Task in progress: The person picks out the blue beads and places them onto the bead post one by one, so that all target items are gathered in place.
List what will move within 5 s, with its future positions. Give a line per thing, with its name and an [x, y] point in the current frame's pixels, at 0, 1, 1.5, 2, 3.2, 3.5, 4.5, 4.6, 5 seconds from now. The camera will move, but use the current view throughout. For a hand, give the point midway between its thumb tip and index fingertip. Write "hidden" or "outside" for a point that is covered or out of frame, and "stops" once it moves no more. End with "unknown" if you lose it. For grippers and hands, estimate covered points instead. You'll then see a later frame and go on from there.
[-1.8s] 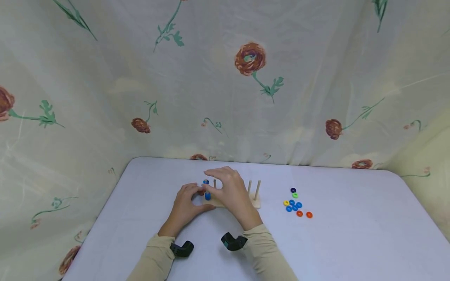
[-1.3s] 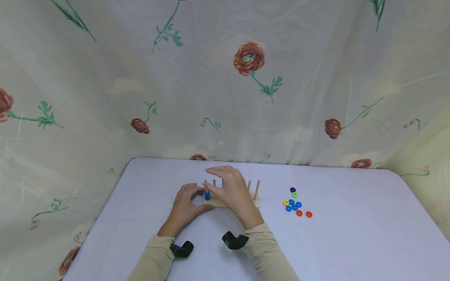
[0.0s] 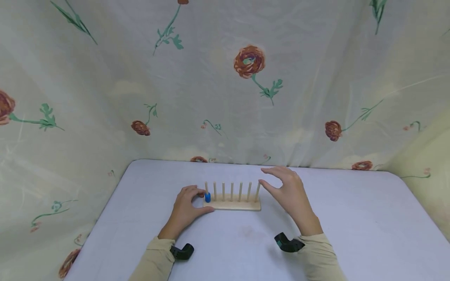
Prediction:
blue bead: [289, 211] [289, 211] [289, 210] [288, 210] [283, 203] [279, 198] [235, 179] [230, 179] [217, 182]
right hand: [264, 173] [290, 205] [289, 207] [288, 207] [283, 199] [280, 194] [238, 177] [234, 178] [221, 180]

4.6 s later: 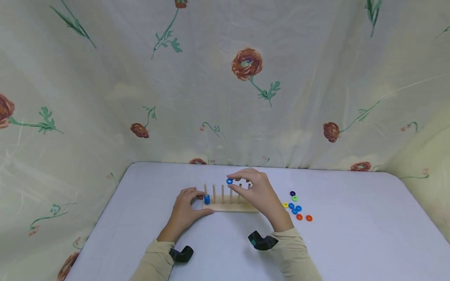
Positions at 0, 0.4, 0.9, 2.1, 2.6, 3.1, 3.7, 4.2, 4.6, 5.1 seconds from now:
blue bead: [229, 181] [216, 184] [206, 183] [206, 195] stops
right hand: [233, 180] [220, 181] [211, 182] [209, 182] [215, 178] [233, 174] [264, 175] [284, 183] [294, 192] [299, 203]

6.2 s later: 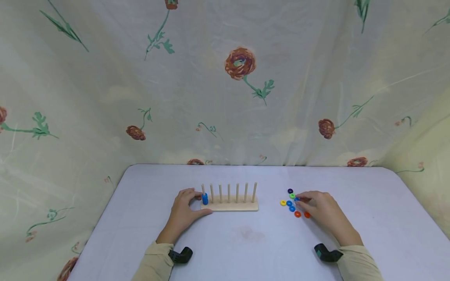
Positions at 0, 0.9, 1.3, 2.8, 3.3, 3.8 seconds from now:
blue bead: [297, 199] [284, 188] [274, 183] [212, 183] [204, 185] [203, 184]
right hand: [295, 198] [284, 187] [275, 182] [217, 181] [209, 182] [207, 182]

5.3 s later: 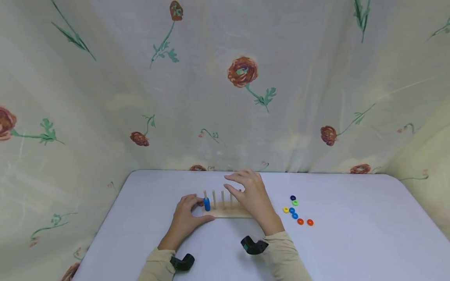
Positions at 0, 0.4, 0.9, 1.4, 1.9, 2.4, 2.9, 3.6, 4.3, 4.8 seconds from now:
blue bead: [295, 215] [295, 215] [295, 215] [295, 215] [295, 215] [295, 214] [295, 201] [291, 201] [270, 189] [243, 183]
right hand: [230, 179] [248, 180] [273, 184] [284, 192] [293, 206] [294, 211] [294, 200] [290, 199] [270, 188] [246, 183]

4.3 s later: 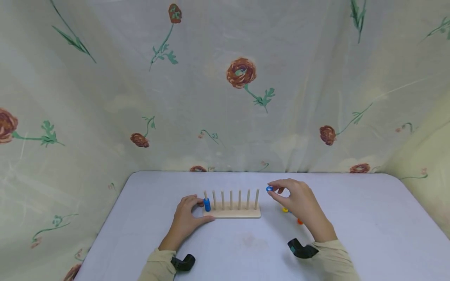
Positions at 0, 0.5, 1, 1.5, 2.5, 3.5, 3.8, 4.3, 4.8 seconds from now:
blue bead: [269, 189] [243, 184] [218, 187] [206, 190] [206, 198] stops
right hand: [270, 188] [245, 183] [222, 185] [211, 187] [210, 186] [237, 181] [256, 181] [280, 190] [291, 203]

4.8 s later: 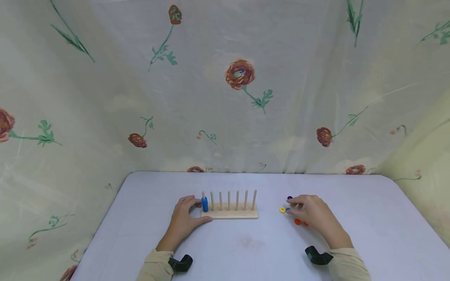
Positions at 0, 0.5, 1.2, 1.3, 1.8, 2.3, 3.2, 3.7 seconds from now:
blue bead: [288, 210] [288, 209] [288, 203] [288, 203] [281, 199] [259, 186] [209, 190] [203, 191]
right hand: [288, 203] [288, 207] [287, 200] [287, 200] [280, 197] [260, 185] [214, 187] [208, 189]

